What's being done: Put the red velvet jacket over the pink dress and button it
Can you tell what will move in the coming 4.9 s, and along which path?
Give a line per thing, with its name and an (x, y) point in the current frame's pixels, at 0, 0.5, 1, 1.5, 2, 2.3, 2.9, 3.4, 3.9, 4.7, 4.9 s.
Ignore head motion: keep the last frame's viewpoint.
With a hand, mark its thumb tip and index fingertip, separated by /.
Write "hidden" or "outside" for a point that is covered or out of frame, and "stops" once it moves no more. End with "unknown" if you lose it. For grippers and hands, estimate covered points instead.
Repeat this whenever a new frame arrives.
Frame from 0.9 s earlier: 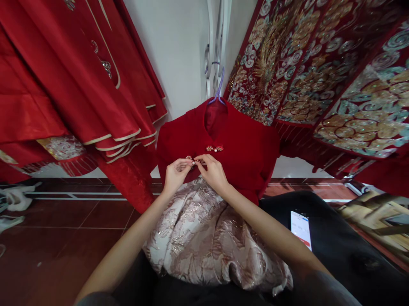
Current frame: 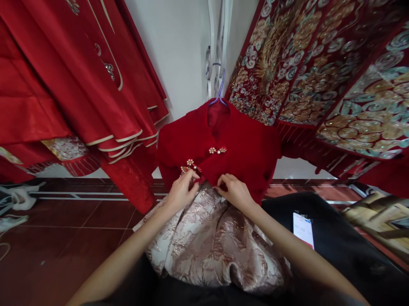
left hand: (196, 184)/(199, 181) (197, 190)/(200, 189) (194, 189)/(196, 183) (193, 183)/(193, 181) (196, 184)/(194, 181) (194, 183)/(194, 182) (192, 183)/(191, 181) (197, 184)/(194, 185) (202, 187)/(202, 190) (194, 160)/(199, 162) (209, 154)/(212, 151)
right hand: (220, 188)/(220, 186) (213, 191)/(213, 184) (213, 197)/(212, 193) (202, 181)/(205, 181) (199, 180)/(201, 180) (199, 180)/(201, 181) (209, 182)/(208, 180) (202, 189)/(202, 182) (205, 193)/(207, 184) (211, 197)/(214, 189) (226, 207)/(227, 197)

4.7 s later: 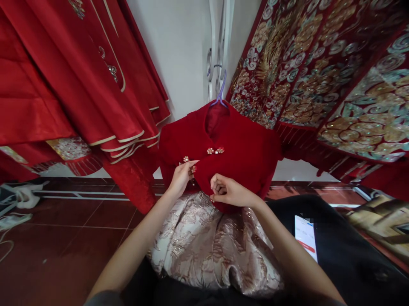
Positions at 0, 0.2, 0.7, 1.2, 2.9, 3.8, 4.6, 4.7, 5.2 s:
red velvet jacket: (219, 156) (220, 156) (225, 159) (220, 160) (207, 161) stops
pink brocade dress: (212, 242) (212, 242) (212, 242) (212, 242) (215, 224) (215, 227) (216, 226) (216, 223) (215, 219)
purple wire hanger: (220, 100) (220, 100) (220, 100) (220, 100) (220, 100) (220, 124) stops
left hand: (194, 161)/(200, 163) (210, 155)/(212, 152) (217, 154)/(219, 155) (191, 152)/(189, 154) (161, 155)/(159, 160) (187, 156)/(186, 158) (191, 158)/(190, 162) (192, 156)/(193, 159) (158, 142)/(160, 144)
right hand: (212, 198)/(215, 190) (226, 208)/(227, 198) (244, 184)/(242, 178) (233, 152)/(243, 127) (281, 160)/(279, 163) (285, 159)/(285, 159) (279, 125)/(275, 124) (265, 118)/(262, 118) (256, 115)/(255, 120)

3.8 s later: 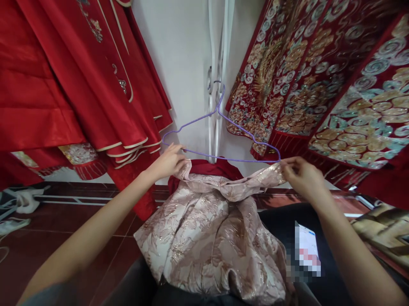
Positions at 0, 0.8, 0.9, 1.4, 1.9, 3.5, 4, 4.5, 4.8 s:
red velvet jacket: (208, 168) (208, 168) (208, 168) (208, 168) (208, 168) (200, 145) (203, 130) (213, 140) (219, 140)
pink brocade dress: (214, 231) (215, 229) (215, 227) (214, 223) stops
left hand: (188, 162)/(187, 164) (192, 164)/(191, 168) (193, 162)/(194, 165) (161, 149)/(162, 151) (160, 149)/(162, 150) (191, 116)/(187, 115) (181, 79)/(180, 80) (169, 103)/(166, 105) (173, 117)/(169, 120)
right hand: (282, 166)/(281, 166) (274, 134)/(271, 133) (261, 127)/(258, 128) (252, 125)/(252, 129) (253, 125)/(253, 128) (267, 126)/(262, 138) unknown

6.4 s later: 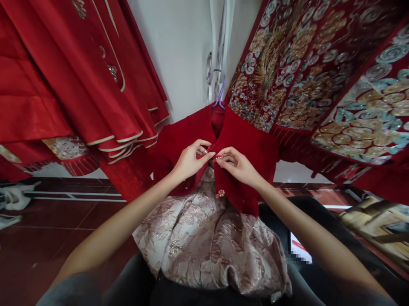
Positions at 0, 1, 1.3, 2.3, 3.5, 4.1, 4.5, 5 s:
left hand: (213, 153)/(210, 147) (214, 158)/(214, 157) (216, 156)/(216, 158) (217, 154)/(216, 158) (211, 160)/(216, 157) (186, 169)/(187, 168) (192, 171)/(187, 166) (195, 170)/(190, 165)
right hand: (219, 163)/(220, 157) (219, 155)/(217, 150) (218, 155)/(222, 149) (220, 156)/(223, 150) (229, 187)/(226, 178) (197, 175)/(196, 171) (198, 167)/(195, 164) (197, 166)/(194, 163)

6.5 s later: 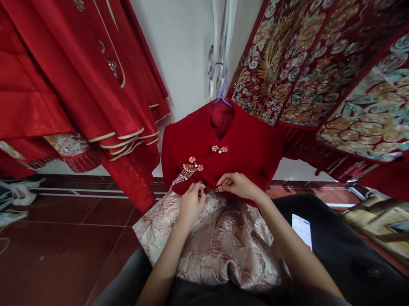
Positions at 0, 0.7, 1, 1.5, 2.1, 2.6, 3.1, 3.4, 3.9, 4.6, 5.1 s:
left hand: (203, 192)/(206, 189) (201, 188)/(201, 185) (202, 187)/(201, 185) (202, 188)/(201, 184) (202, 188)/(202, 184) (199, 189)/(200, 185) (202, 187)/(202, 186) (199, 177)/(197, 174) (194, 164)/(195, 162) (218, 153)/(221, 149) (222, 151)/(221, 153)
right hand: (220, 187)/(218, 186) (208, 187)/(200, 186) (208, 183)/(202, 182) (206, 183)/(200, 181) (206, 184)/(201, 180) (213, 179)/(211, 175) (207, 187)/(204, 185) (210, 188)/(207, 186) (219, 191)/(214, 190) (234, 207)/(227, 205) (243, 183)/(238, 180)

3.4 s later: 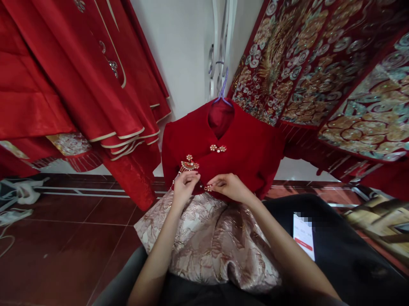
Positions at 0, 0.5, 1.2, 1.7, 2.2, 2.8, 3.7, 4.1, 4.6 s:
red velvet jacket: (222, 153) (222, 153) (223, 156) (223, 157) (221, 152) (220, 131) (218, 160) stops
pink brocade dress: (212, 238) (212, 238) (212, 238) (212, 238) (212, 238) (218, 214) (217, 214) (214, 225) (216, 224)
purple wire hanger: (221, 98) (221, 98) (221, 98) (221, 98) (221, 98) (221, 98) (221, 98) (221, 98) (217, 122)
left hand: (200, 176)/(197, 173) (194, 163)/(195, 162) (219, 152)/(221, 149) (222, 151)/(221, 152) (201, 147)/(197, 147) (183, 129)/(177, 127) (163, 137)/(160, 142) (190, 158)/(188, 159) (199, 156)/(196, 158)
right hand: (210, 188)/(208, 185) (219, 191)/(214, 190) (234, 206)/(227, 204) (243, 183)/(238, 179) (223, 145)/(235, 136) (258, 130)/(266, 130) (288, 140)/(285, 140) (258, 167)/(256, 169) (282, 155)/(281, 156)

